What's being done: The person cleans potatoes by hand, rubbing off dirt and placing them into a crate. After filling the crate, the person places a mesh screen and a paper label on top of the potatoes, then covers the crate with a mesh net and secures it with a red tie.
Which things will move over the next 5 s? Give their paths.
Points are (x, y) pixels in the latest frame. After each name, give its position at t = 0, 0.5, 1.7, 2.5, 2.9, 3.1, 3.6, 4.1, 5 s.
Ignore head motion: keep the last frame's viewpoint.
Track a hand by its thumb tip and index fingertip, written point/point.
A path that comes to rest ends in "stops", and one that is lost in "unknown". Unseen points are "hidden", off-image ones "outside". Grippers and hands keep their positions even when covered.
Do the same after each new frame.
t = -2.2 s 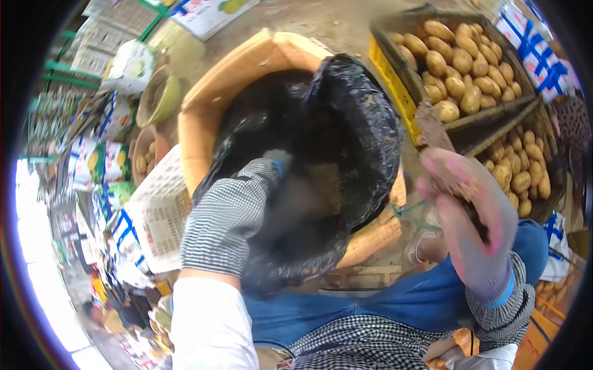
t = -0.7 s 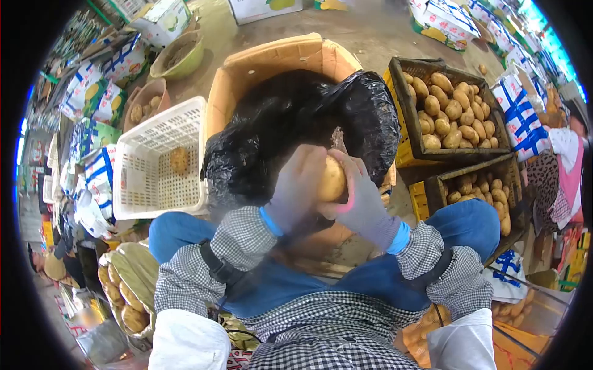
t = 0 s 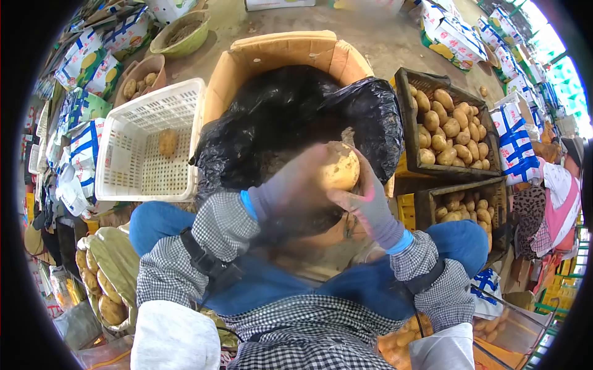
muddy scraping knife with green cord: (348, 141) (357, 158) (346, 157) (327, 164) (345, 151) (337, 153) (346, 148) (364, 130) (350, 146)
yellow potato with mud patches: (337, 167) (335, 169) (327, 166) (315, 170) (326, 160) (321, 158) (331, 155) stops
left hand: (336, 170)/(342, 155) (346, 193)/(348, 149) (341, 177)/(330, 150) (328, 180)/(326, 163) (334, 174)/(324, 142) (330, 177)/(324, 143) (340, 180)/(330, 133) (348, 178)/(337, 130) (342, 165)/(331, 138)
right hand: (331, 194)/(340, 147) (366, 173)/(360, 150) (350, 171)/(345, 153) (339, 177)/(331, 161) (346, 168)/(344, 148) (346, 163)/(345, 141) (359, 161)/(362, 137) (362, 157)/(354, 137) (356, 164)/(358, 139)

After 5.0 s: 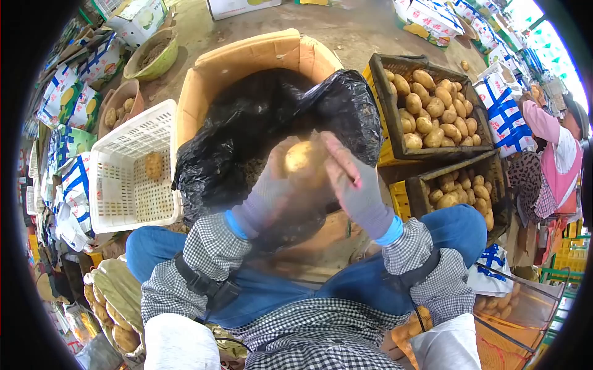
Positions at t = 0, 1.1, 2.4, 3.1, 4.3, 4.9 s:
muddy scraping knife with green cord: (321, 148) (323, 152) (300, 176) (352, 134) (466, 177) (347, 170)
yellow potato with mud patches: (304, 160) (302, 160) (304, 163) (327, 167) hidden hidden
left hand: (312, 171)/(301, 142) (282, 146)/(311, 142) (317, 187)/(289, 136) (331, 198)/(318, 154) (318, 129)/(315, 121) (325, 187)/(335, 169)
right hand: (330, 166)/(328, 139) (326, 170)/(327, 144) (321, 198)/(306, 179) (324, 198)/(336, 139) (481, 176)/(464, 162) (356, 192)/(352, 162)

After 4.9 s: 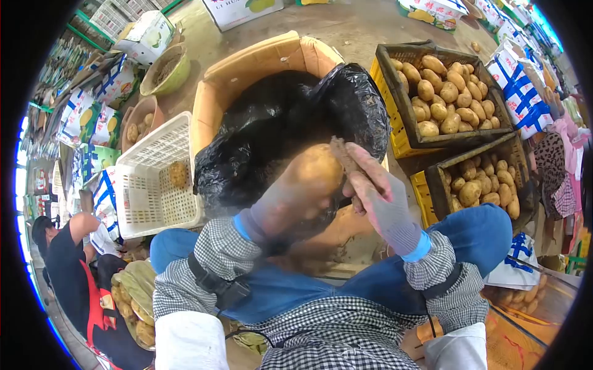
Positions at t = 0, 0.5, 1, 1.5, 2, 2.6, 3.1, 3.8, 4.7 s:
muddy scraping knife with green cord: (347, 161) (325, 176) (316, 183) (348, 147) (319, 173) (324, 169) (353, 135) (324, 150) (350, 149)
large golden-brown potato: (318, 168) (313, 173) (309, 170) (303, 165) (304, 176) (304, 176) (333, 168) (324, 178) (320, 183)
left hand: (323, 179)/(335, 161) (330, 206)/(317, 154) (319, 196)/(305, 150) (279, 149)/(312, 151) (286, 160)/(313, 162) (287, 171)/(313, 161) (321, 196)/(310, 146) (310, 192)/(304, 166) (320, 196)/(319, 161)
right hand: (357, 181)/(351, 152) (333, 193)/(326, 165) (325, 202)/(318, 182) (350, 167)/(348, 140) (324, 194)/(319, 169) (331, 189)/(328, 167) (326, 193)/(340, 141) (332, 198)/(323, 162) (346, 177)/(340, 164)

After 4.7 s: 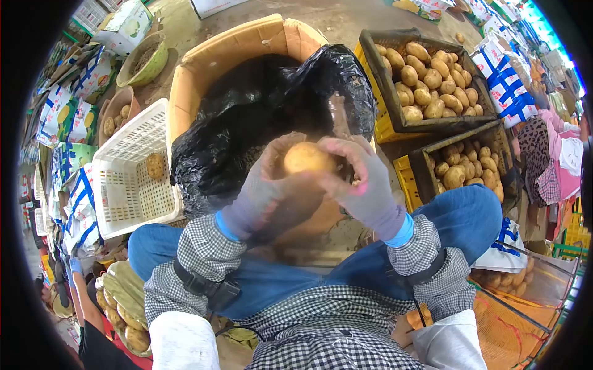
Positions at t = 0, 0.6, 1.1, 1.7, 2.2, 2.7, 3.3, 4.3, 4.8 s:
muddy scraping knife with green cord: (341, 126) (345, 119) (346, 115) (361, 116) (407, 98) (408, 100) (311, 125) (287, 156) (287, 155)
large golden-brown potato: (309, 163) (312, 171) (97, 273) hidden hidden hidden hidden hidden hidden
long pale yellow potato: hidden hidden hidden hidden hidden (302, 136) (296, 153) (280, 144) (291, 143)
left hand: (312, 176)/(307, 140) (318, 180)/(309, 141) (111, 281)/(84, 255) (78, 258)/(64, 238) (311, 121)/(309, 115) (301, 137)/(299, 132) (286, 128)/(314, 137) (265, 135)/(296, 133) (271, 128)/(302, 125)
right hand: (337, 156)/(330, 143) (341, 130)/(333, 123) (357, 130)/(338, 109) (369, 114)/(354, 100) (400, 134)/(396, 111) (412, 130)/(398, 107) (332, 152)/(324, 123) (297, 168)/(279, 151) (306, 171)/(294, 143)

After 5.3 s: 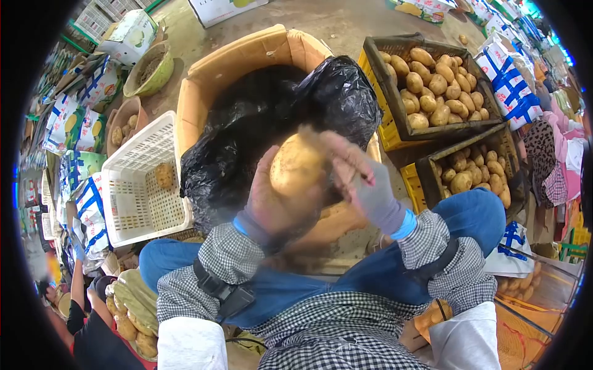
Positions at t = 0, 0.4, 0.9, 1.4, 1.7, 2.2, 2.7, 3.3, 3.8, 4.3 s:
muddy scraping knife with green cord: (320, 146) (333, 138) (392, 148) hidden hidden hidden (331, 163) (323, 148) (315, 144) hidden
long pale yellow potato: (297, 165) (297, 164) (393, 115) (542, 135) hidden hidden hidden hidden hidden hidden
oval tan potato: hidden hidden hidden hidden (296, 130) (312, 157) (306, 180) (318, 184) (314, 184) (333, 143)
left hand: (279, 149)/(314, 151) (274, 148)/(304, 143) (296, 146)/(293, 138) (308, 136)/(304, 133) (303, 132)/(305, 127) (283, 128)/(326, 139) (312, 185)/(316, 161) (334, 200)/(318, 158) (322, 205)/(313, 155) (300, 141)/(288, 112)
right hand: (336, 163)/(324, 140) (345, 155)/(334, 131) (422, 104)/(394, 94) (564, 156)/(554, 132) unknown

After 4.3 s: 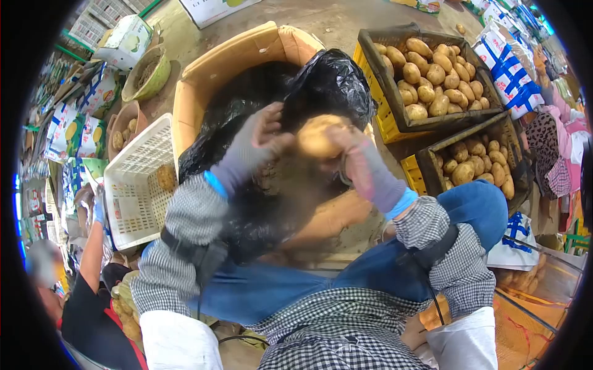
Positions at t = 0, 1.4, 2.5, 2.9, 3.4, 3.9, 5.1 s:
muddy scraping knife with green cord: hidden (545, 109) (304, 132) (312, 114) hidden hidden (315, 159)
large speckled potato: hidden (290, 149) (299, 165) (300, 169) (349, 126) hidden hidden
round yellow potato: hidden hidden hidden hidden (277, 149) hidden (291, 167)
left hand: (290, 137)/(279, 109) (257, 119)/(311, 118) (312, 190)/(269, 127) (298, 206)/(281, 136) (265, 127)/(267, 117) (295, 146)/(295, 135) (309, 194)/(267, 138)
right hand: (330, 127)/(323, 124) (543, 127)/(545, 105) (308, 177)/(307, 140) (311, 207)/(317, 129) (355, 155)/(354, 114) unknown

